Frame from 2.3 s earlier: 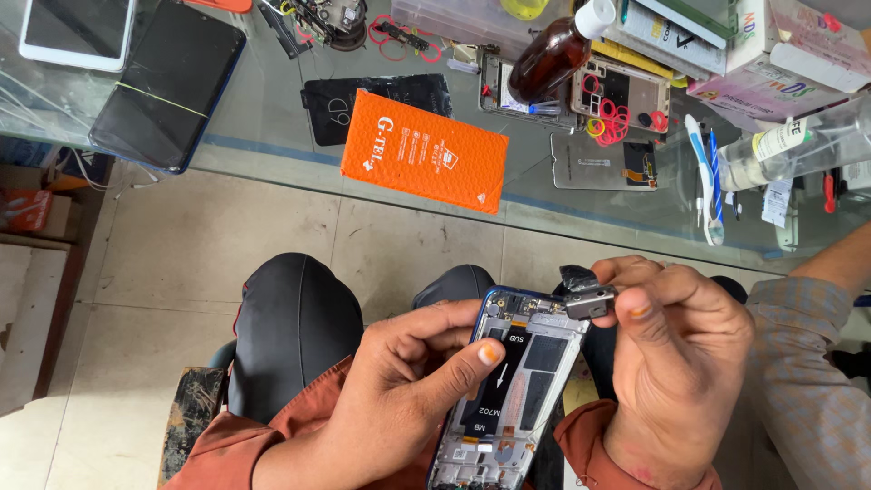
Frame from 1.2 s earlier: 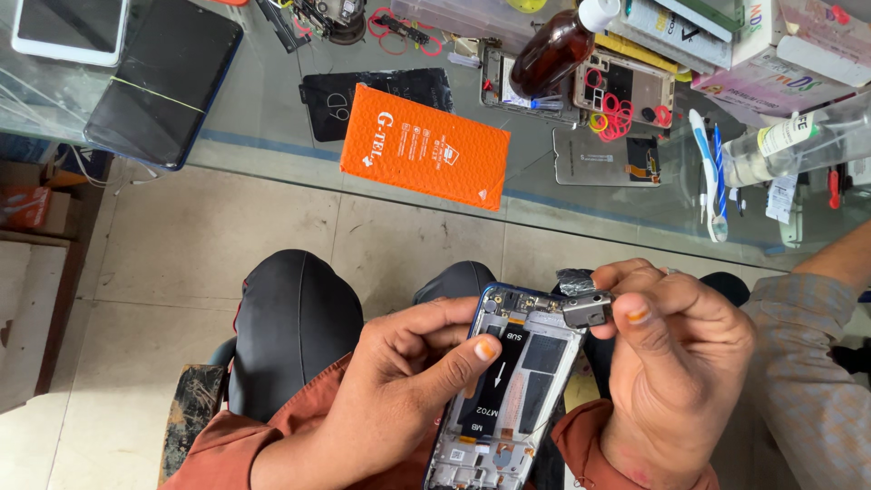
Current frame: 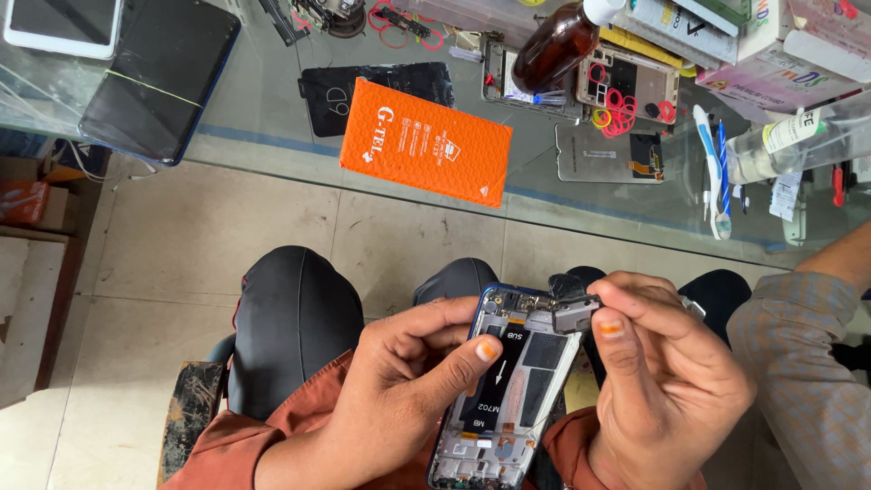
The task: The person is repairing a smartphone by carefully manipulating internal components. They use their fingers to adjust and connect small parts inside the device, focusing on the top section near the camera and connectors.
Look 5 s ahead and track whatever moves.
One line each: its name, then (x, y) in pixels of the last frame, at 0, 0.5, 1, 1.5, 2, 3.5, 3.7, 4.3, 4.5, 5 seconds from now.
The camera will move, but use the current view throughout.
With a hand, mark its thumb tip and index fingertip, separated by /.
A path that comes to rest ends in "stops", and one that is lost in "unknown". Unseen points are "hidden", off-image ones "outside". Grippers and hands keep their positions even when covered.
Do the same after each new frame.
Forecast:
small black speaker module: (573, 308) (557, 306) (541, 296) (523, 300) (511, 295) (511, 295) (503, 288) (520, 289) (529, 285) (512, 293)
small circuit board with black ribbon cable: (520, 304) (516, 301) (507, 301) (500, 305) (494, 304) (496, 304) (490, 297) (501, 297) stops
right hand: (599, 313)/(611, 298) (603, 327)/(611, 306) (566, 318)/(590, 297) (549, 318)/(558, 289) (535, 315)/(535, 278) (516, 322)/(525, 282) (513, 311)/(517, 271) (526, 320)/(533, 282) (539, 305)/(553, 282) (533, 295)/(538, 284)

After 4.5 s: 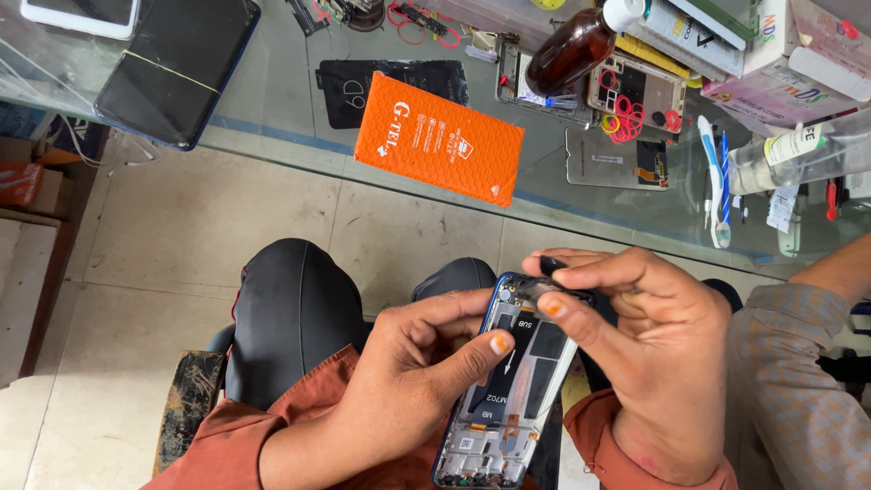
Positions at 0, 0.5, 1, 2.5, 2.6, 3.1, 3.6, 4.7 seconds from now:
opened blue smartphone frame: (512, 382) (507, 380) (509, 377) (509, 378) (509, 378) (517, 379) (498, 367) (511, 372)
small black speaker module: (542, 282) (528, 288) (528, 291) (526, 297) (525, 297) (535, 300) (626, 270) (622, 204)
small circuit board with black ribbon cable: (514, 293) (514, 294) (511, 293) (512, 295) (511, 296) (517, 297) (500, 281) (517, 278)
left hand: (503, 344)/(518, 294) (504, 343)/(519, 293) (502, 342)/(517, 291) (504, 346)/(517, 294) (503, 345)/(517, 294) (504, 350)/(520, 298) (475, 326)/(487, 287) (485, 323)/(503, 289)
right hand: (551, 302)/(566, 280) (547, 292)/(556, 280) (524, 315)/(529, 304) (523, 311)/(543, 270) (524, 311)/(541, 270) (528, 321)/(552, 279) (618, 288)/(639, 267) (611, 213)/(635, 201)

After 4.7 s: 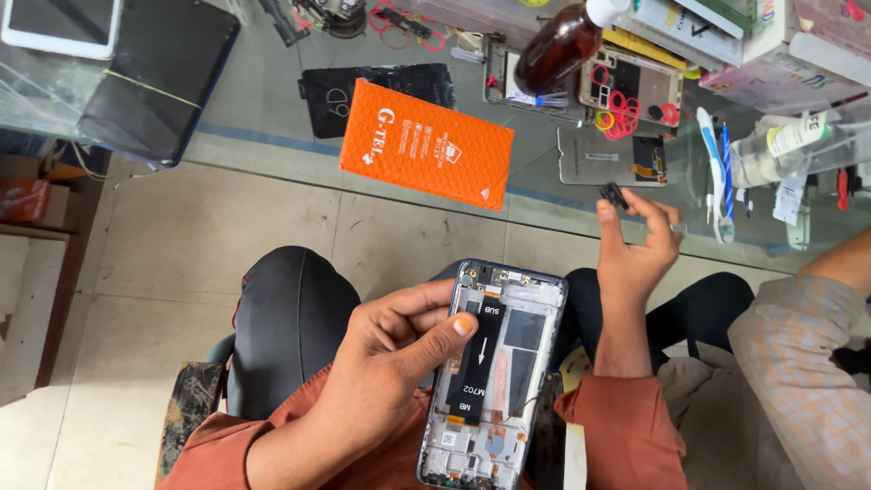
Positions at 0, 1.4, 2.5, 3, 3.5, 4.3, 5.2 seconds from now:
opened blue smartphone frame: (493, 374) (505, 394) (507, 404) (527, 380) (518, 378) (508, 365) (508, 366)
small circuit board with black ribbon cable: (497, 279) (516, 320) (512, 324) (506, 310) (498, 288) (488, 279) (482, 274)
left hand: (465, 326)/(484, 290) (485, 372)/(497, 319) (482, 386)/(498, 325) (477, 382)/(504, 333) (464, 350)/(496, 315) (460, 342)/(487, 304) (453, 337)/(480, 294)
right hand: (602, 206)/(624, 193) (544, 327)/(540, 284) (552, 329)/(550, 277) (557, 318)/(577, 273) (531, 305)/(535, 286) (514, 311)/(520, 273) (518, 310)/(518, 278)

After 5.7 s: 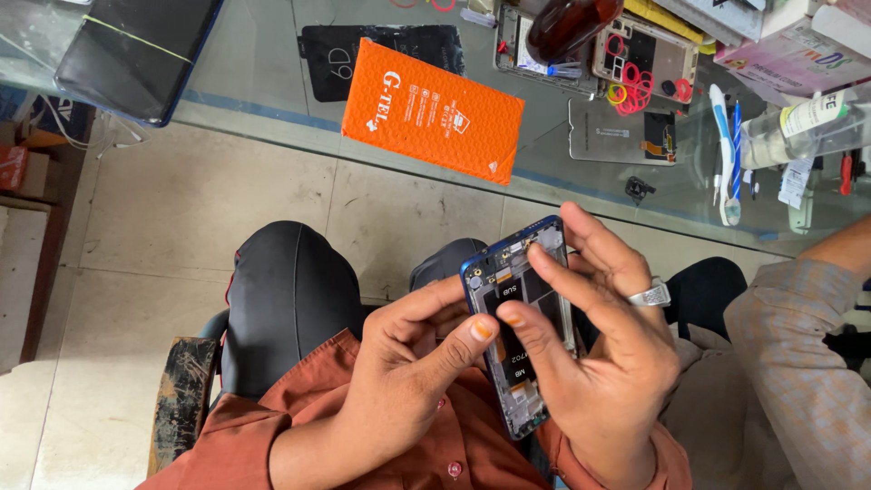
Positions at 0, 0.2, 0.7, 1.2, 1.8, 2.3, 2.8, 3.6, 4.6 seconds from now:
opened blue smartphone frame: (525, 327) (526, 324) (534, 324) (530, 318) (524, 315) (523, 316) (523, 315) (510, 309) (506, 292)
small circuit board with black ribbon cable: (505, 261) (505, 264) (510, 266) (508, 263) (506, 263) (508, 266) (505, 260) (463, 228) (463, 174)
left hand: (482, 329)/(497, 279) (485, 327)/(496, 275) (493, 329)/(503, 277) (493, 328)/(501, 280) (488, 328)/(499, 277) (489, 329)/(502, 280) (484, 321)/(498, 276) (433, 293)/(484, 265) (437, 314)/(547, 200)
right hand: (503, 304)/(537, 252) (493, 304)/(536, 254) (503, 293)/(533, 264) (499, 294)/(534, 262) (500, 302)/(530, 273) (506, 304)/(537, 277) (502, 300)/(532, 270) (571, 317)/(572, 276) (579, 302)/(571, 271)

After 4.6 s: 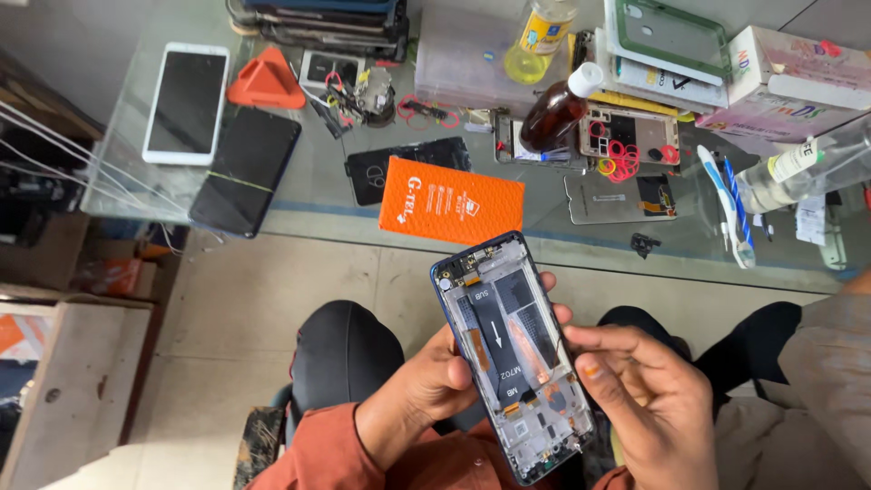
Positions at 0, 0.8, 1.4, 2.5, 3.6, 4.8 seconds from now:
opened blue smartphone frame: (513, 354) (534, 360) (541, 363) (524, 358) (526, 359) (514, 365)
small circuit board with black ribbon cable: (470, 264) (507, 304) (509, 310) (513, 328) (531, 352) (549, 367)
left hand: (453, 371)/(545, 276) (504, 412)/(559, 302) (512, 420)/(557, 302) (517, 427)/(547, 318) (525, 434)/(543, 306) (499, 432)/(536, 319)
right hand: (587, 361)/(577, 334) (513, 360)/(544, 322) (521, 355)/(549, 327) (529, 359)/(530, 346) (545, 376)/(549, 379) (568, 382)/(566, 385)

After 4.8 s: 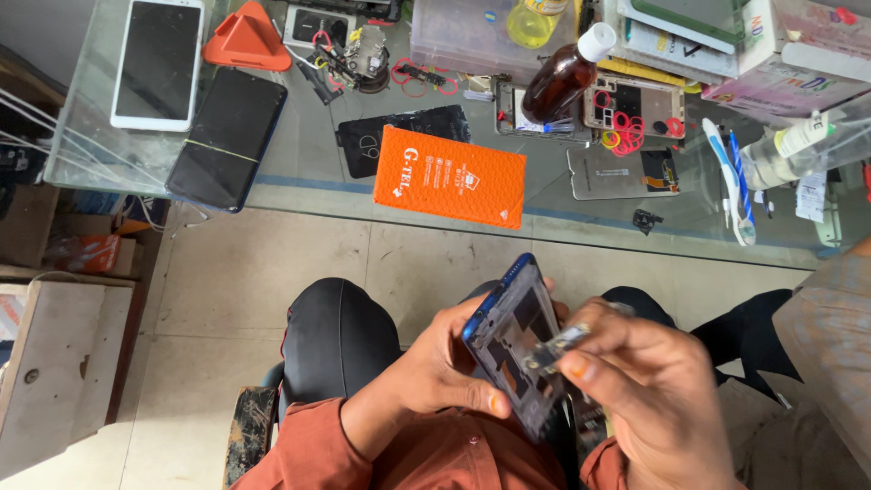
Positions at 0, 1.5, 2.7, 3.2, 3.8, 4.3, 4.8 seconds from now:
opened blue smartphone frame: (520, 347) (537, 433) (533, 424) (537, 419) (535, 404) (532, 389) (535, 398)
small circuit board with black ribbon cable: (555, 348) (671, 421) (619, 374) (626, 376) (608, 376) (549, 376) (541, 351)
left hand: (506, 416)/(541, 299) outside/(582, 396) (459, 487)/(574, 388) (475, 485)/(573, 386) (489, 458)/(538, 398) (502, 445)/(529, 392) (498, 455)/(541, 386)
right hand: (575, 364)/(573, 367) (684, 428)/(678, 416) (636, 395)/(624, 371) (640, 394)/(633, 384) (623, 396)/(619, 383) (567, 396)/(562, 376) (561, 372)/(562, 366)

